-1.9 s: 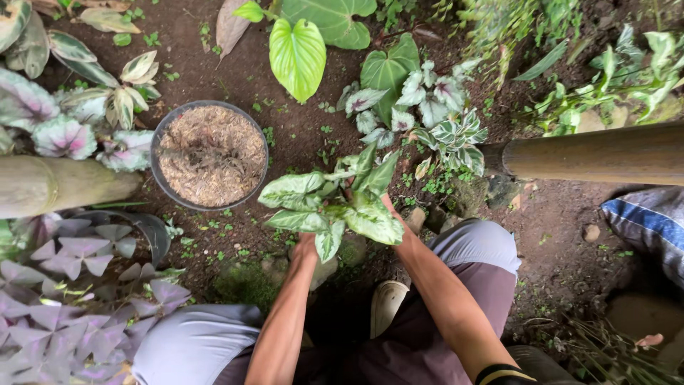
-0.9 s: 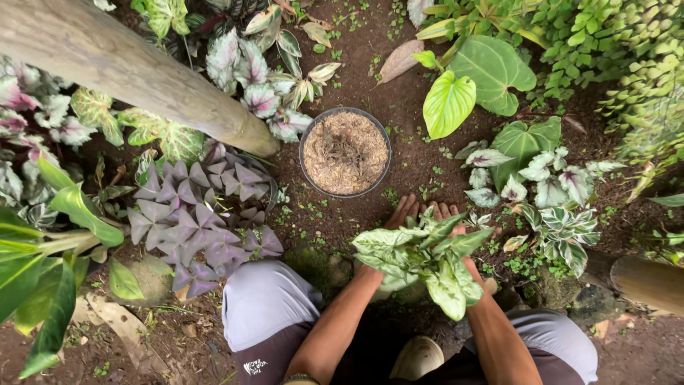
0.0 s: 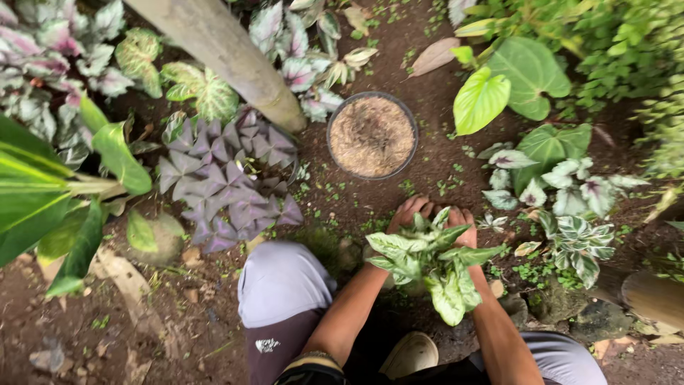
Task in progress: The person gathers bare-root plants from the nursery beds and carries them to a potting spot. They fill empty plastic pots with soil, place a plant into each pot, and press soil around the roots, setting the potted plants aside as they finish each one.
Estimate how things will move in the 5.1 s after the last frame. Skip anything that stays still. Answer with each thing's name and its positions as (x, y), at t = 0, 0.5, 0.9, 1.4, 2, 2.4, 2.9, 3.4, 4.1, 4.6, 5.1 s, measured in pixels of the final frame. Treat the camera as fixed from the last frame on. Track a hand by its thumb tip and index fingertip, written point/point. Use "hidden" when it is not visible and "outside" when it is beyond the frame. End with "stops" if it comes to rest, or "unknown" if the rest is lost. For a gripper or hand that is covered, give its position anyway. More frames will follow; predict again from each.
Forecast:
large green-and-white arrowhead plant: (433, 259) (430, 243) (430, 238) (429, 183) (443, 188) (485, 215) (660, 235) (544, 195) (511, 222) (484, 282) (241, 284)
left hand: (444, 220)/(444, 190) (437, 224)/(435, 203) (432, 228)/(428, 213) (430, 222)/(424, 215) (429, 240)/(429, 236) (446, 248)/(448, 241) (454, 254)/(468, 247) (435, 200)/(438, 182) (440, 169)/(431, 155) (370, 209)/(407, 214) outside/(6, 384)
right hand: (434, 213)/(430, 191) (432, 222)/(432, 205) (429, 224)/(432, 209) (429, 215)/(435, 209) (428, 226)/(434, 225) (460, 239)/(465, 242) (522, 235)/(535, 223) (475, 227)/(491, 208) (451, 212)/(466, 186) (381, 261)/(384, 231) (236, 321)/(244, 271)

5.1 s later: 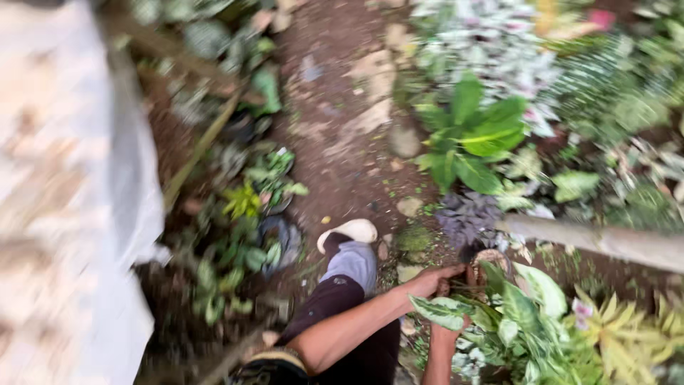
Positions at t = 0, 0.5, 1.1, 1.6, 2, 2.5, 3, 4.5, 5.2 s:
large green-and-white arrowhead plant: (502, 319) (539, 335) (491, 261) (341, 111) outside outside outside outside outside
left hand: (460, 263)/(474, 272) (467, 276)/(499, 276) (362, 240)/(403, 241) (267, 125)/(294, 121) (250, 30)/(285, 28) outside outside outside outside
right hand: (452, 280)/(462, 276) (475, 281)/(485, 274) (402, 253)/(411, 247) (291, 150)/(306, 146) (265, 50)/(280, 54) outside outside outside outside

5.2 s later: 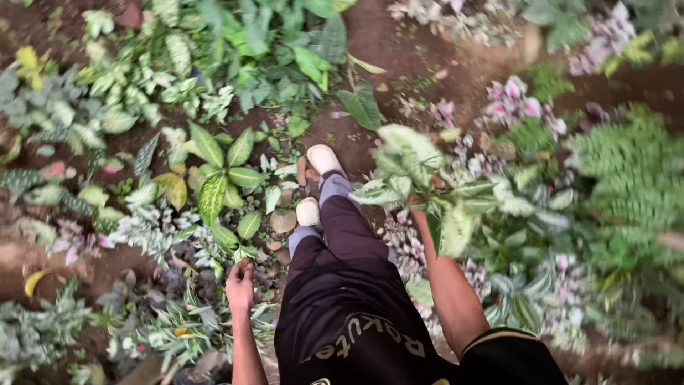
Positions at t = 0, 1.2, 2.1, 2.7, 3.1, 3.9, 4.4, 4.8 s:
large green-and-white arrowhead plant: (427, 187) (269, 163) stops
left hand: (251, 260)/(249, 255) (205, 116)/(201, 109) (230, 121)/(227, 119) (236, 130)/(233, 128) (234, 127)/(233, 126) (232, 127)/(231, 126) (234, 128)/(233, 128) (236, 131)/(235, 130)
right hand: (407, 178)/(415, 176) (280, 143)/(276, 141) (238, 118)/(223, 111) (241, 126)/(224, 111) (231, 121)/(219, 107) (223, 123)/(215, 114) (227, 124)/(220, 117) (228, 124)/(223, 120)

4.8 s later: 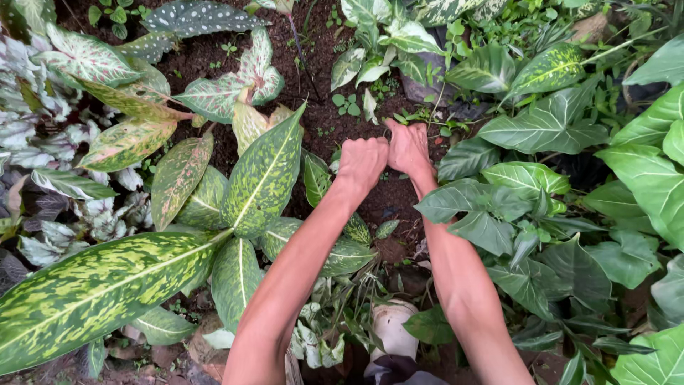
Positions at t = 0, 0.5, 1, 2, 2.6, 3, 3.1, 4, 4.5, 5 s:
medium green-and-white arrowhead plant: (379, 38) (379, 38) (379, 38) (379, 38) (390, 23) (380, 26) (382, 32) (394, 62) (437, 72) (519, 48)
left hand: (375, 155)/(375, 152) (372, 156)/(374, 152) (372, 160)/(373, 155) (348, 120)/(344, 108) (400, 65)/(383, 42) (384, 59)/(376, 50) (384, 64)/(374, 56) (387, 85)/(386, 75) (395, 101)/(401, 95) (375, 121)/(371, 102)
right hand: (381, 137)/(384, 122) (379, 137)/(379, 121) (373, 143)/(373, 123) (375, 208)/(365, 191) (379, 103)/(395, 67) (376, 87)/(386, 57) (380, 83)/(383, 60) (378, 86)/(392, 62) (375, 88)/(385, 75) (409, 105)/(431, 82)

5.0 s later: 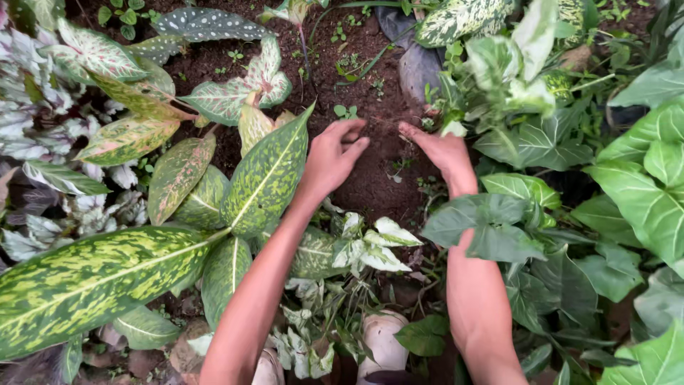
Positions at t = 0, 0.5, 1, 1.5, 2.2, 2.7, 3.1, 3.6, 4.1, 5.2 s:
large green-and-white arrowhead plant: (337, 294) (337, 294) (337, 294) (352, 321) (394, 190) (456, 187) hidden hidden hidden hidden
medium green-and-white arrowhead plant: (502, 80) (440, 155) (383, 228) (357, 221) (421, 198) hidden hidden hidden hidden hidden
left hand: (367, 139)/(364, 121) (328, 320)/(336, 311) (334, 272)/(353, 253) (363, 281)/(380, 259) (394, 220)/(388, 207) (423, 282)/(388, 221) unknown
right hand: (400, 126)/(422, 106) (421, 179)/(424, 152) (395, 219)/(385, 190) (378, 211)/(377, 198) (402, 243)/(405, 216) (431, 240)/(440, 206) outside/(323, 296) unknown

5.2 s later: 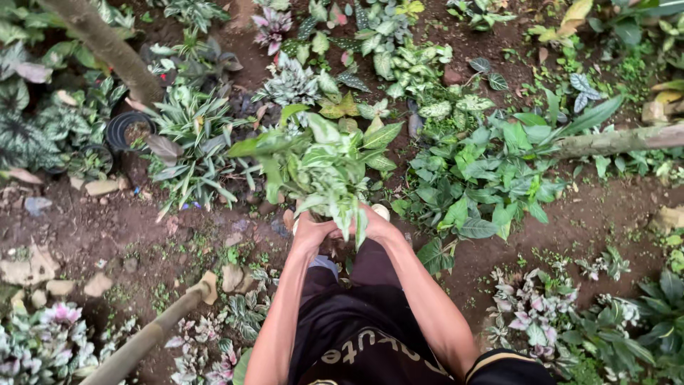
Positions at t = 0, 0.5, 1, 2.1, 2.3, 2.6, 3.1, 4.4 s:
large green-and-white arrowhead plant: (321, 166) (256, 188) (225, 242) (234, 229) (234, 229) (234, 229) (234, 229) (234, 219)
left hand: (341, 220)/(331, 201) (303, 229)/(291, 214) (267, 251)/(255, 245) (268, 201)/(271, 195) (259, 173)/(259, 172) (252, 158)/(247, 152) (250, 155)/(251, 153) (260, 228)/(245, 229)
right hand: (333, 234)/(326, 204) (303, 242)/(294, 211) (274, 257)/(259, 237) (285, 164)/(277, 160) (289, 162)/(281, 159) (283, 173)/(277, 168) (282, 179)/(275, 172) (262, 228)/(254, 222)

